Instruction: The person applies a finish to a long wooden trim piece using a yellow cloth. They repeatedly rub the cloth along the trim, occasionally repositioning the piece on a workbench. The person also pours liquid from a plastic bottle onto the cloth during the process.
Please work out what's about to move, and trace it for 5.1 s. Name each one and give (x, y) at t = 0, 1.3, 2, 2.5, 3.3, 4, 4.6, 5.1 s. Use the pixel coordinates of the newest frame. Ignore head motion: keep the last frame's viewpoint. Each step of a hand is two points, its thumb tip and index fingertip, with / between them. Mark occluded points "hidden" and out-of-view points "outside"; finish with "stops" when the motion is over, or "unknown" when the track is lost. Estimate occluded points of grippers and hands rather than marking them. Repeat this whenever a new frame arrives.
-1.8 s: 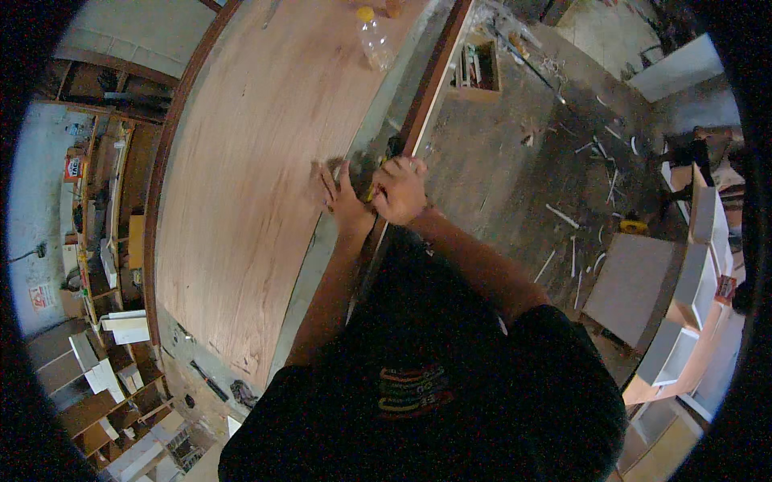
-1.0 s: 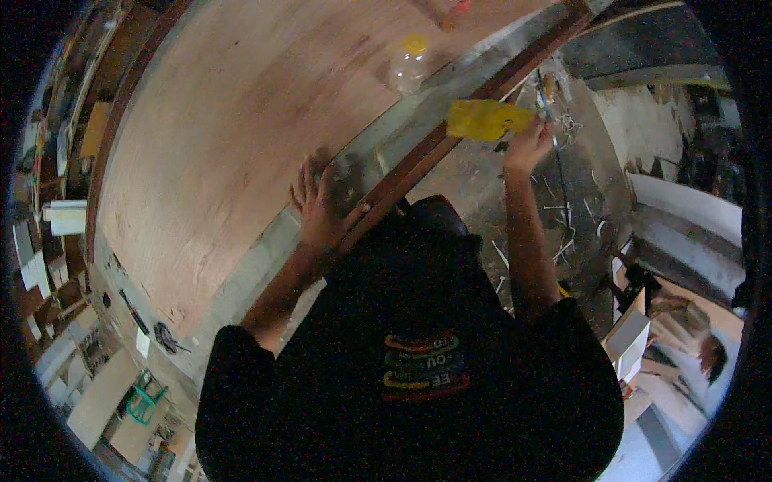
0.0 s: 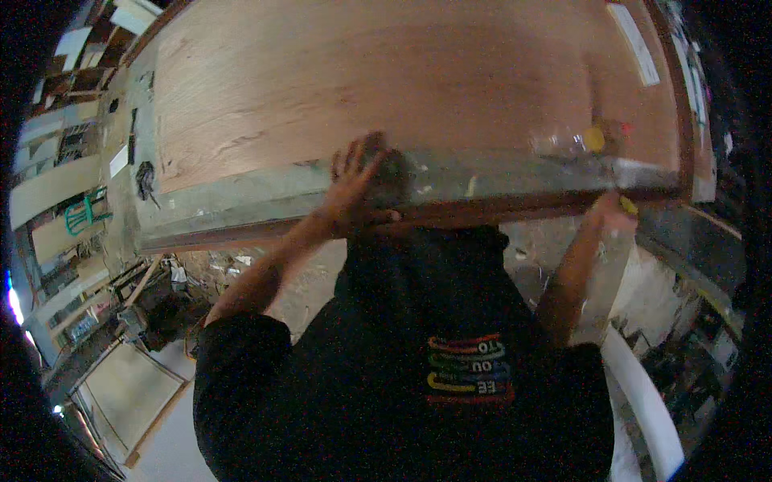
left hand: (396, 220)/(386, 150) (371, 220)/(356, 151) (339, 206)/(324, 142) (371, 217)/(364, 148) (375, 217)/(363, 149) (455, 211)/(461, 142) (412, 212)/(406, 140) (475, 208)/(476, 138)

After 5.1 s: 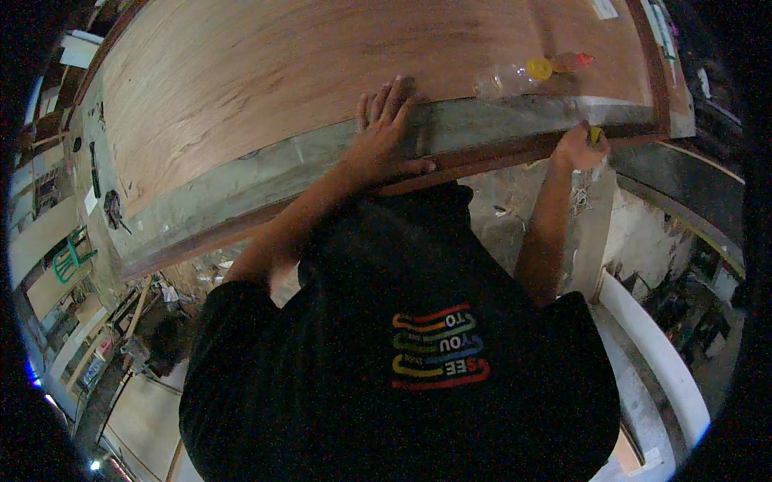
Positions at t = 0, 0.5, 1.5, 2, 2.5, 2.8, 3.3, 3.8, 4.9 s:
yellow cloth: (595, 134) (594, 134) (593, 135) (594, 133) (594, 133) (594, 132) (595, 132) (578, 124) (650, 139)
left hand: (430, 168)/(418, 95) (382, 178)/(361, 109) (430, 164)/(409, 89) (363, 178)/(332, 103) (395, 174)/(387, 89) (435, 164)/(426, 104) (439, 161)/(441, 150) (443, 188)/(463, 150) (626, 161)/(629, 125)
right hand: (582, 120)/(597, 135) (583, 119)/(597, 135) (579, 121)/(599, 134) (582, 119)/(595, 133) (584, 118)/(595, 133) (585, 117)/(597, 132) (584, 116)/(597, 131) (566, 110)/(582, 123) (654, 138)/(654, 141)

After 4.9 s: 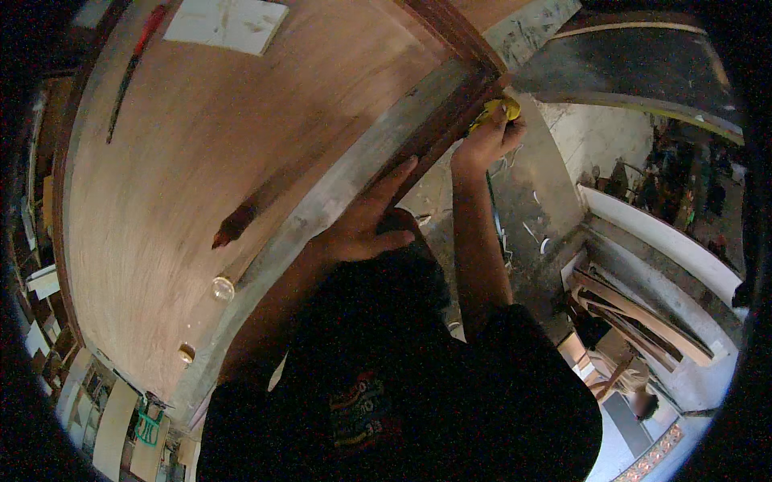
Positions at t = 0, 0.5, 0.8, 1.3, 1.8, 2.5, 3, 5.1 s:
yellow cloth: (497, 111) (497, 108) (500, 106) (494, 104) (503, 93) (491, 85) stops
left hand: (412, 240)/(412, 164) (483, 113)/(479, 78) (497, 97)/(495, 79) (440, 80)/(442, 86) (470, 111)/(470, 82) (438, 87)/(447, 71) (470, 72)/(474, 62) (462, 78)/(466, 60)
right hand: (500, 107)/(507, 106) (521, 121)/(498, 103) (520, 119)/(494, 101) (515, 112)/(499, 102) (511, 102)/(503, 91) (510, 97)/(508, 89) (514, 97)/(509, 83) (507, 88)/(498, 82)

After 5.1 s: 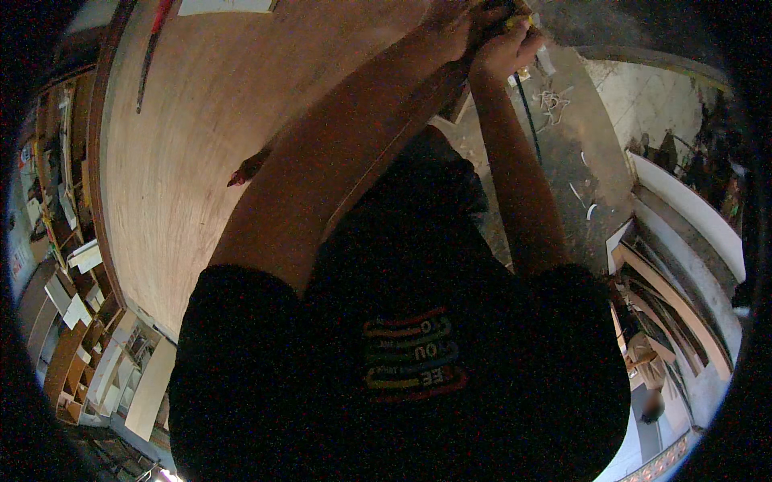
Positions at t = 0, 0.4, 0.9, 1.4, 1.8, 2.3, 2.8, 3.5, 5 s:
left hand: (486, 17)/(488, 0) (474, 32)/(484, 13) (432, 75)/(451, 56) (406, 120)/(418, 101) (434, 84)/(436, 78) (462, 50)/(467, 43) (411, 101)/(434, 78) (379, 151)/(381, 108) (421, 92)/(394, 43)

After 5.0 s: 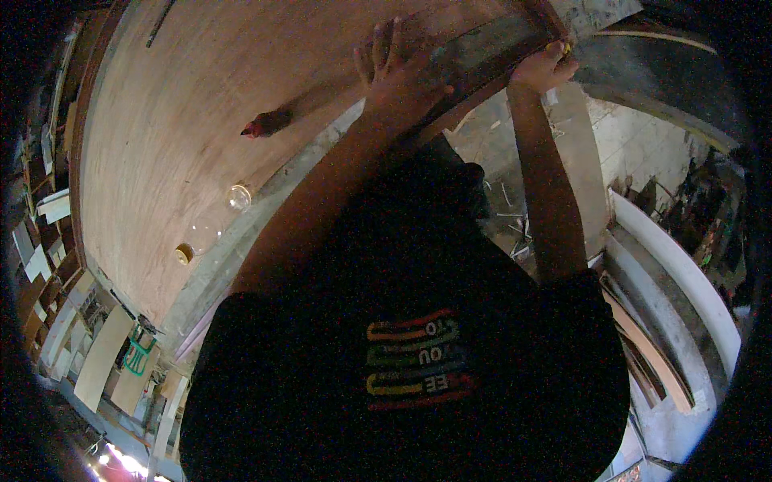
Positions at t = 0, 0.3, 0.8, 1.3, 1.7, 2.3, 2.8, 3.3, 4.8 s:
yellow cloth: (563, 49) (565, 47) (549, 51) (480, 97) (479, 99) (442, 122) (539, 55) (545, 62) (536, 64)
left hand: (451, 89)/(440, 37) (438, 101)/(420, 46) (341, 206)/(334, 174) (320, 234)/(303, 221) (320, 233)/(307, 220) (320, 234)/(312, 221) (322, 239)/(311, 230) (316, 263)/(301, 257) (328, 248)/(309, 246)
right hand: (557, 44)/(560, 47) (556, 42)/(565, 47) (533, 42)/(540, 36) (455, 108)/(458, 103) (438, 117)/(444, 113) (397, 153)/(401, 145) (539, 62)/(536, 52) (547, 80)/(544, 58) (527, 63)/(523, 54)

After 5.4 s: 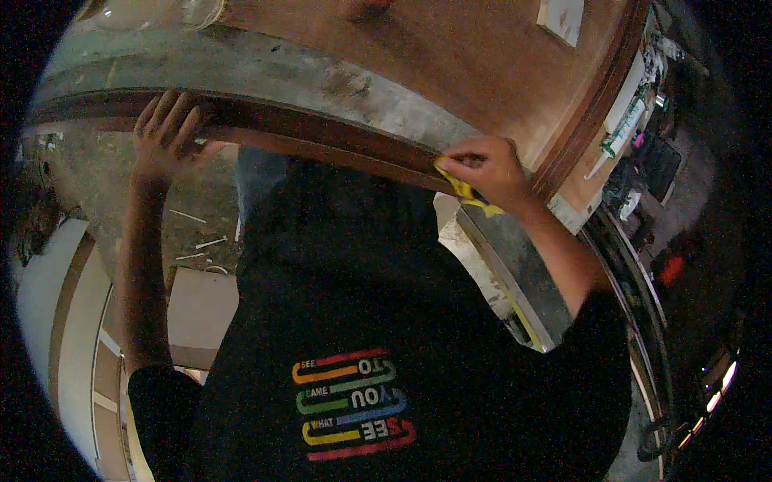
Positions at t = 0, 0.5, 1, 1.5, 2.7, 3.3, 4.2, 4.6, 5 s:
yellow cloth: (463, 188) (447, 183) (447, 179) (329, 135) (501, 165) (497, 159) (346, 108) (488, 148) (342, 74)
left hand: (218, 137)/(199, 105) (232, 139)/(195, 97) (224, 130)/(195, 95) (230, 119)/(201, 91) (223, 114)/(198, 94) (239, 125)/(202, 90) (235, 115)/(203, 93) (246, 132)/(205, 96) (237, 115)/(214, 84)
right hand: (443, 165)/(449, 158) (436, 158)/(443, 156) (437, 161)/(444, 155) (325, 132)/(346, 123) (513, 198)/(508, 194) (500, 186)/(502, 184) (320, 130)/(341, 119) (462, 172)/(467, 172) (239, 101)/(245, 89)

